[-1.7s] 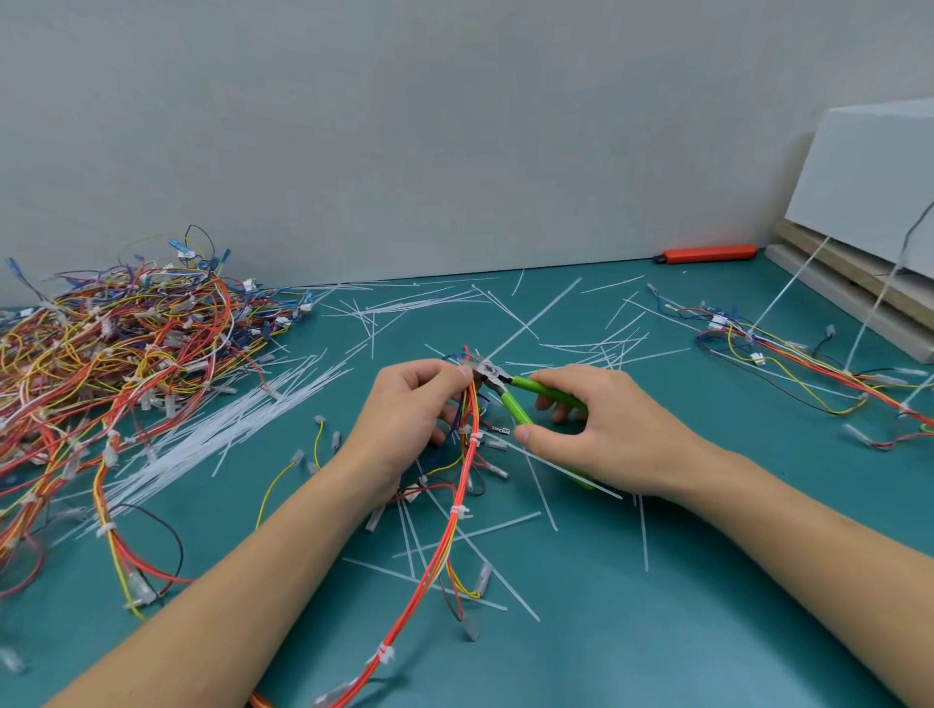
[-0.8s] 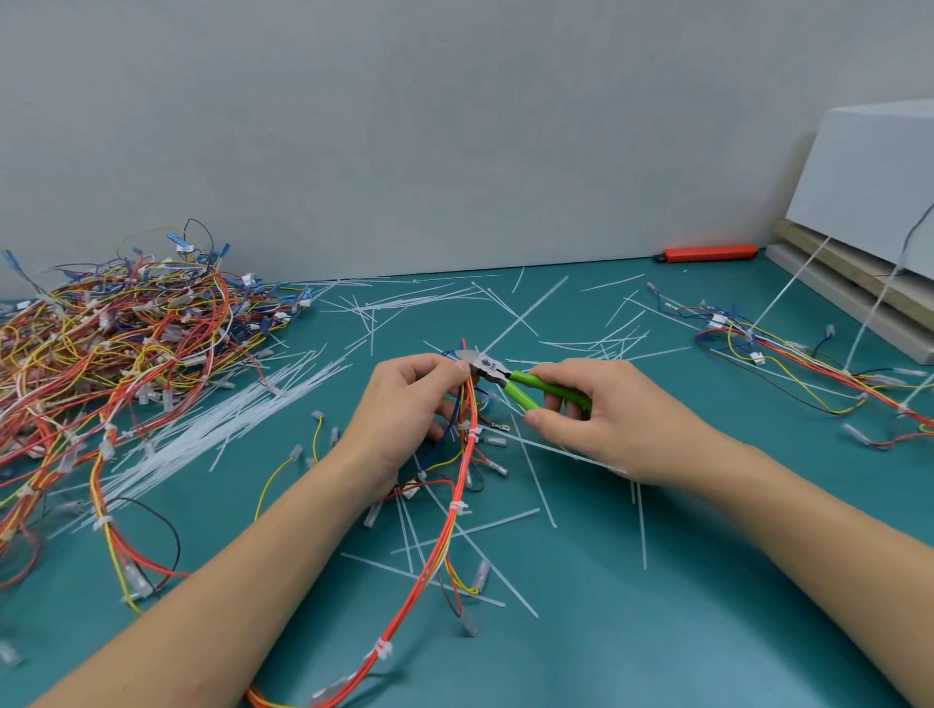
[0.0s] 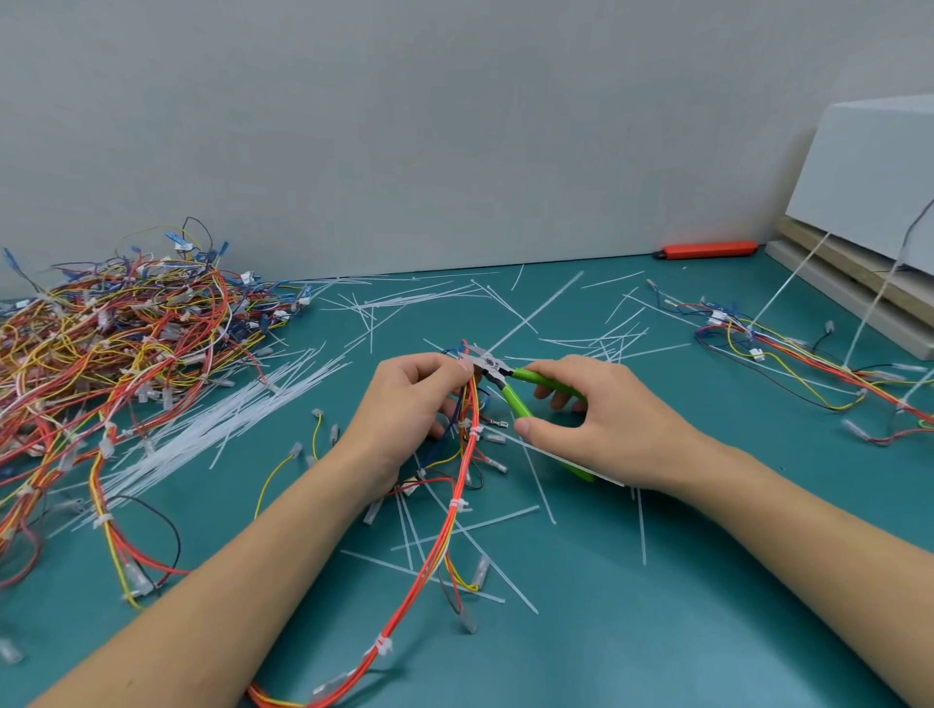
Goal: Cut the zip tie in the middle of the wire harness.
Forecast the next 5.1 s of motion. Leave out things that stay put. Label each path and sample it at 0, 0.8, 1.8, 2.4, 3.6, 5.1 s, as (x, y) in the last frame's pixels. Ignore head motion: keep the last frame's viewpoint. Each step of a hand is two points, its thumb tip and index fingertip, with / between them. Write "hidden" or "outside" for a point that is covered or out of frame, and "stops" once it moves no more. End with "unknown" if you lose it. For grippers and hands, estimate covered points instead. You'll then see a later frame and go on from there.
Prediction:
green-handled wire cutters: (528, 394) (529, 395) (527, 394) (527, 394) (533, 393) (554, 403)
left hand: (471, 360)/(481, 380) (471, 361)/(481, 382) (470, 362)/(480, 382) (471, 362)/(479, 384) (470, 366)/(483, 380) (504, 373)/(454, 404)
right hand: (521, 426)/(515, 384) (519, 419)/(540, 418) (518, 427)/(517, 390) (518, 425)/(517, 390) (526, 420)/(516, 386) (548, 385)/(514, 416)

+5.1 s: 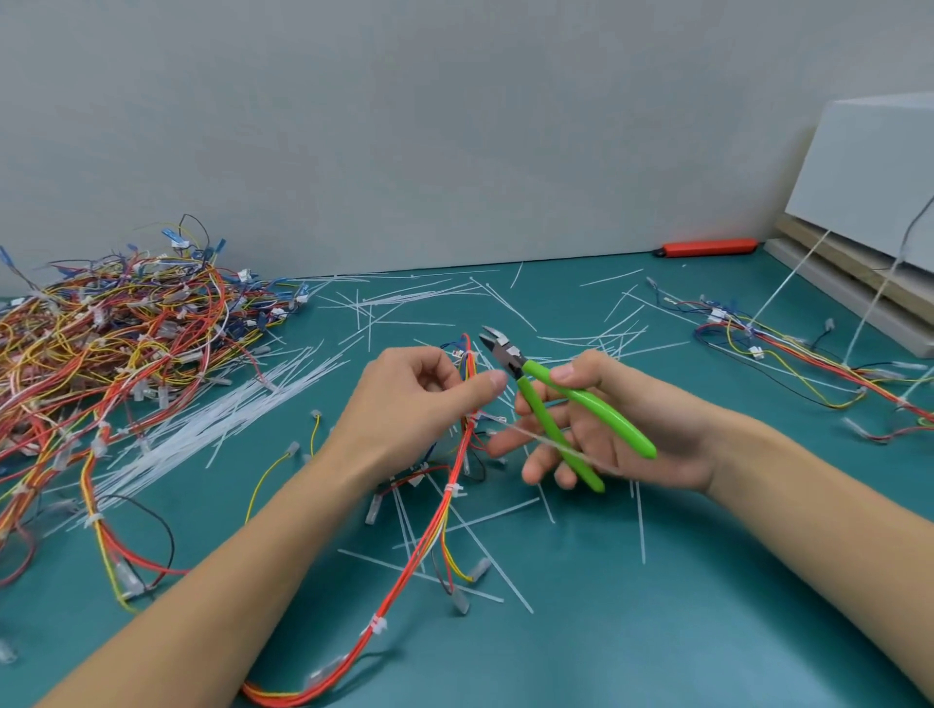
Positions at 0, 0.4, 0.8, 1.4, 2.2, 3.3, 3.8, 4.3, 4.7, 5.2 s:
red and yellow wire harness: (452, 483) (432, 473) (426, 454) (436, 456) (422, 438) (421, 454) (430, 456) (430, 449) stops
green-handled wire cutters: (553, 401) (565, 375) (583, 339) (600, 311) (572, 366) (565, 397) (553, 400) (542, 402) (540, 388) (534, 389)
left hand: (503, 371)/(452, 402) (473, 410)/(479, 409) (470, 395)/(479, 390) (483, 397)/(482, 400) (460, 356)/(474, 359) (477, 379)/(494, 390) (482, 384)/(503, 387) (483, 382)/(491, 386) (477, 382)/(494, 382) (471, 380)/(488, 382)
right hand: (548, 383)/(513, 414) (561, 360)/(514, 389) (585, 325)/(533, 343) (609, 302)/(542, 306) (559, 372)/(539, 363) (568, 414)/(532, 389) (547, 418)/(512, 371) (549, 444)/(515, 359) (551, 424)/(519, 366) (543, 424)/(510, 361)

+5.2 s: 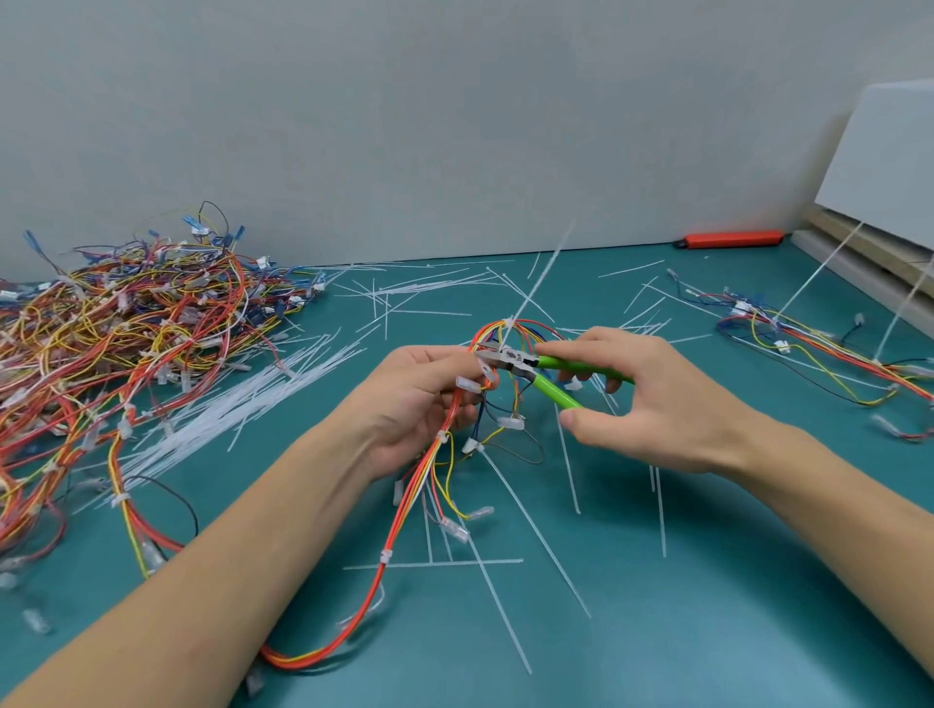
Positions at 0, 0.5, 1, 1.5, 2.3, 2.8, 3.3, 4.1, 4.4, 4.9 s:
green-handled wire cutters: (555, 380) (556, 383) (553, 385) (555, 386) (552, 386) (550, 395) (552, 397) stops
left hand: (490, 370)/(507, 372) (490, 365)/(499, 371) (496, 384)/(497, 385) (490, 380)/(492, 383) (491, 380)/(489, 381) (490, 381)/(495, 385) (492, 384)/(494, 395) (496, 389)/(502, 402) (491, 387)/(495, 395) (498, 389)/(503, 403)
right hand: (563, 415)/(530, 351) (560, 409)/(531, 377) (563, 418)/(527, 358) (562, 408)/(528, 363) (553, 408)/(531, 384) (541, 422)/(520, 375) (542, 426)/(522, 377) (542, 432)/(525, 386) (545, 420)/(533, 396) (540, 427)/(527, 391)

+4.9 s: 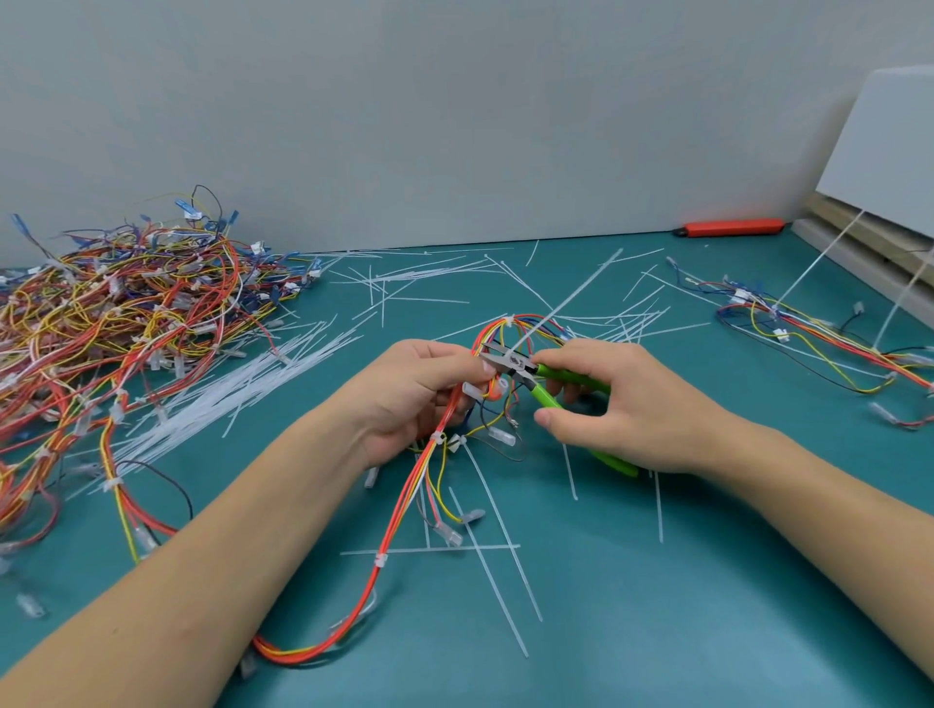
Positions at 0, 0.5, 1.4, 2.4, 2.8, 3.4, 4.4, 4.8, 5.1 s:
right hand: (538, 414)/(525, 378) (539, 405)/(524, 356) (540, 409)/(531, 380) (545, 401)/(527, 380) (541, 412)/(526, 374) (539, 418)/(523, 376) (540, 404)/(535, 394) (539, 409)/(526, 361) (543, 406)/(537, 387)

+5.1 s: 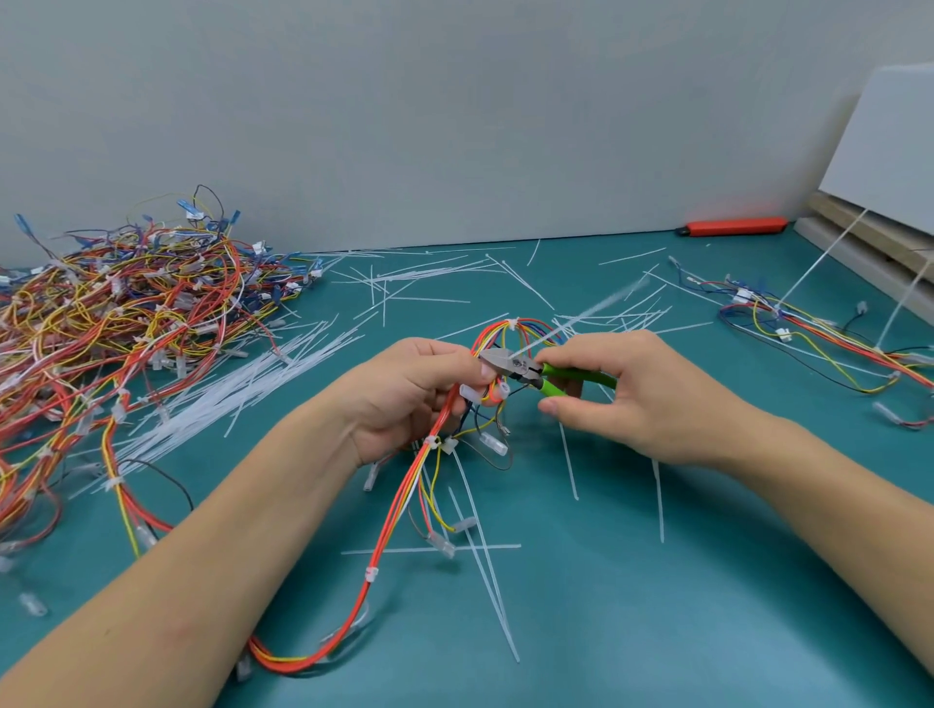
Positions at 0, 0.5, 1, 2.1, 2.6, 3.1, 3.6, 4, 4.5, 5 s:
green-handled wire cutters: (555, 381) (553, 386) (552, 384) (554, 383) (556, 383) (559, 380) (561, 391) (559, 380) (558, 389) (564, 402)

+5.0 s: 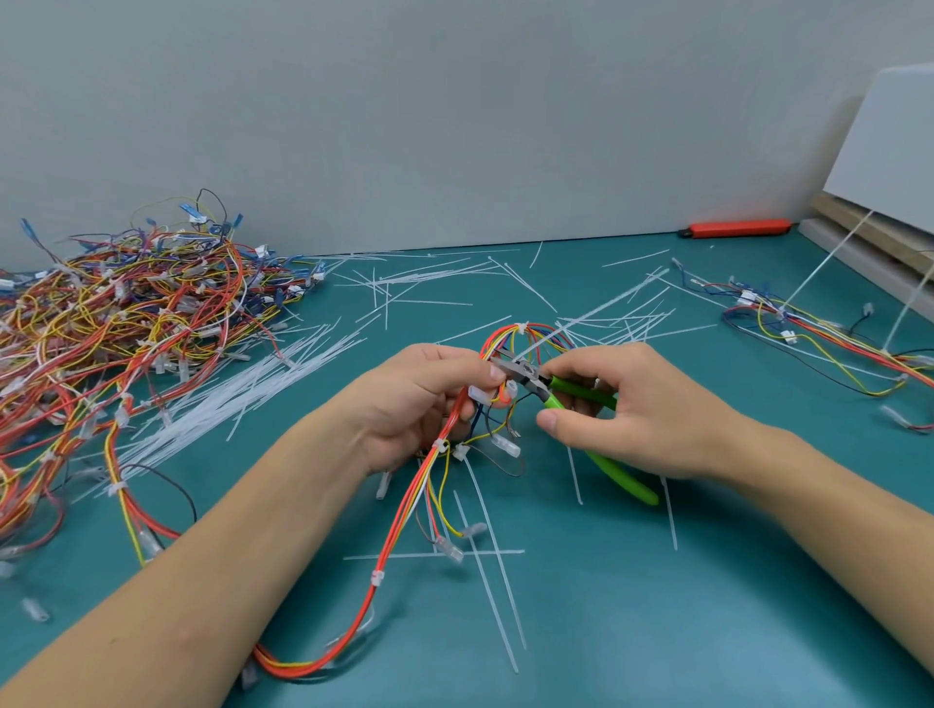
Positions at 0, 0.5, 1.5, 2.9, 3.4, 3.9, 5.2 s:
red and yellow wire harness: (439, 442) (436, 442) (429, 447) (441, 438) (443, 429) (453, 437) (474, 451)
green-handled wire cutters: (568, 406) (564, 404) (562, 391) (586, 374) (611, 357) (603, 369) (661, 317)
left hand: (507, 386)/(506, 392) (504, 393)/(500, 395) (498, 394)/(494, 399) (506, 363)/(515, 375) (498, 362)/(510, 358) (519, 365)/(519, 369) (504, 348)/(512, 352)
right hand: (544, 416)/(537, 396) (541, 417)/(529, 392) (548, 413)/(533, 391) (555, 384)/(538, 356) (539, 368)/(574, 341) (548, 379)/(570, 359) (616, 276)/(600, 281)

